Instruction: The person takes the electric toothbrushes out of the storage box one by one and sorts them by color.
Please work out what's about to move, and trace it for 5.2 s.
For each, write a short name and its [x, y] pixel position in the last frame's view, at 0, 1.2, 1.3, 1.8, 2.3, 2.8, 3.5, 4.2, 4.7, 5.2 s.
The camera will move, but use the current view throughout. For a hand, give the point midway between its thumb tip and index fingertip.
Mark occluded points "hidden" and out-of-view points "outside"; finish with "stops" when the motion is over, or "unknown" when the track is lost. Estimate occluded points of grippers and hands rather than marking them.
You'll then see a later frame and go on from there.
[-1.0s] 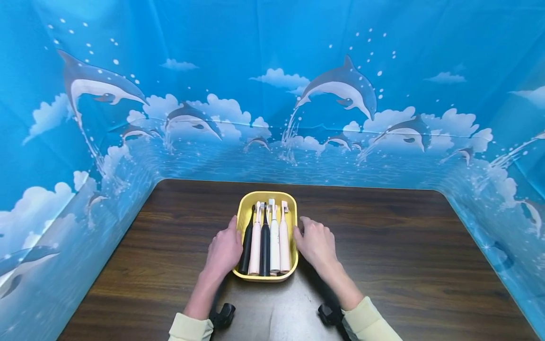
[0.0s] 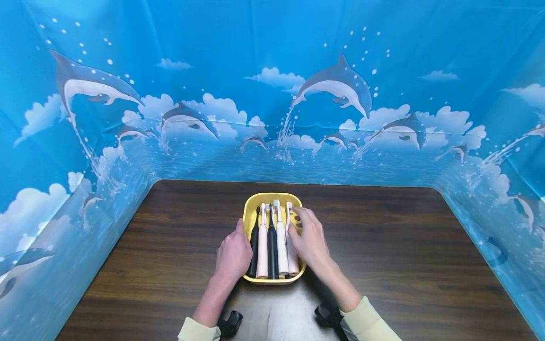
pink electric toothbrush: [291, 244] [286, 239] [286, 239] [281, 239] [287, 232] [320, 195] [327, 195] stops
right hand: [286, 216] [274, 218] [272, 220] [267, 234] [278, 232] [309, 198] [319, 197] [317, 199] [322, 198] [301, 205]

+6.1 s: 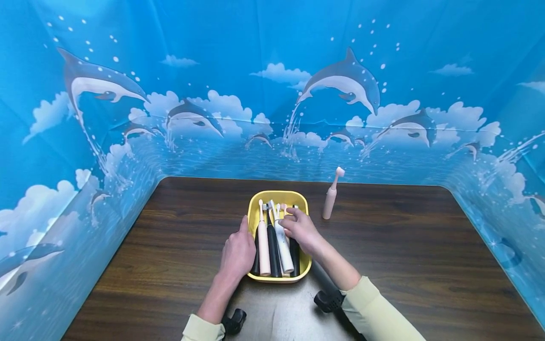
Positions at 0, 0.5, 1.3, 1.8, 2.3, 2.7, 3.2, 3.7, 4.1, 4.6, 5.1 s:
white electric toothbrush: [282, 240] [278, 242] [281, 238] [294, 212] [341, 198] [367, 196] [374, 199] stops
right hand: [276, 216] [266, 233] [268, 232] [285, 208] [335, 195] [361, 192] [369, 197] [371, 195] [369, 197] [375, 190] [313, 214]

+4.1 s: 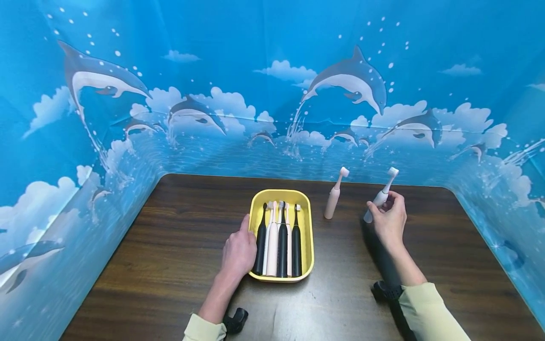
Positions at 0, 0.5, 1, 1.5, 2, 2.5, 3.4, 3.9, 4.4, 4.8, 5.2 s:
black electric toothbrush: [283, 244] [283, 244] [283, 244] [283, 244] [277, 244] [277, 242] [286, 228] [323, 212] [362, 213] [399, 218] [429, 224]
right hand: [372, 197] [379, 191] [316, 215] [281, 231] [275, 236] [268, 239] [276, 226] [312, 212] [351, 214] [391, 218] [421, 223]

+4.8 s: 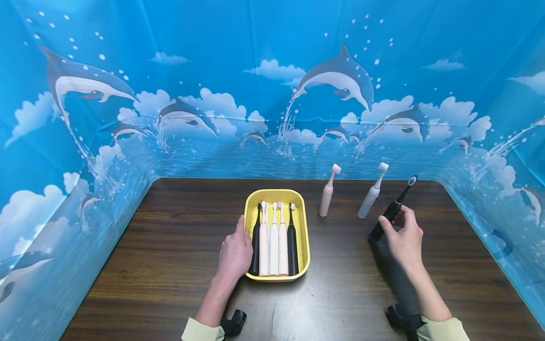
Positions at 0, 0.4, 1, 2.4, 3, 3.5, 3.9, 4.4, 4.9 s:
black electric toothbrush: [391, 212] [420, 217] [425, 219] stops
right hand: [383, 212] [412, 216] [419, 218] [360, 194] [281, 217] [275, 218] [273, 217] [270, 212] [271, 209]

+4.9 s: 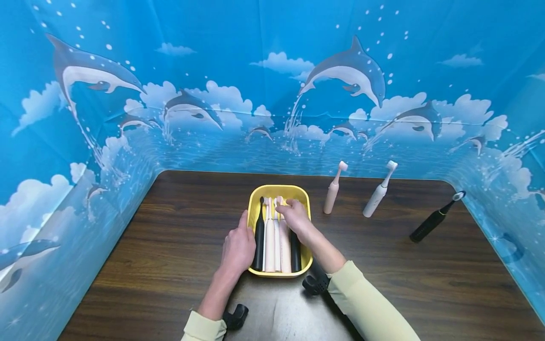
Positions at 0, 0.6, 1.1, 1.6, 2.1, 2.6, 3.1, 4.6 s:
pink electric toothbrush: [284, 238] [279, 235] [285, 232] [316, 207] [338, 199] stops
right hand: [275, 205] [265, 225] [274, 223] [305, 199] [328, 194] [329, 196] [330, 194] [323, 192]

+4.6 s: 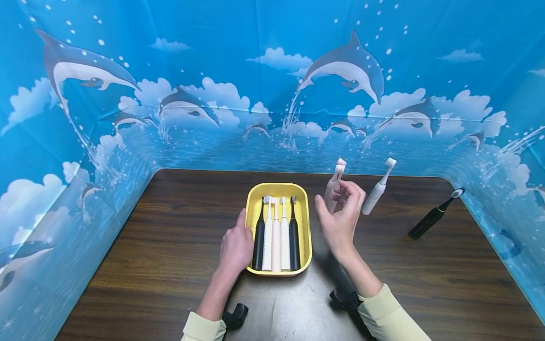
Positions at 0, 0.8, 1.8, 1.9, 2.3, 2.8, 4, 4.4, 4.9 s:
white electric toothbrush: [284, 239] [284, 239] [279, 240] [280, 240] [284, 233] [287, 237] [342, 212] [364, 208] [387, 203]
right hand: [321, 190] [275, 202] [267, 206] [267, 208] [270, 216] [274, 230] [327, 206] [351, 204] [378, 199]

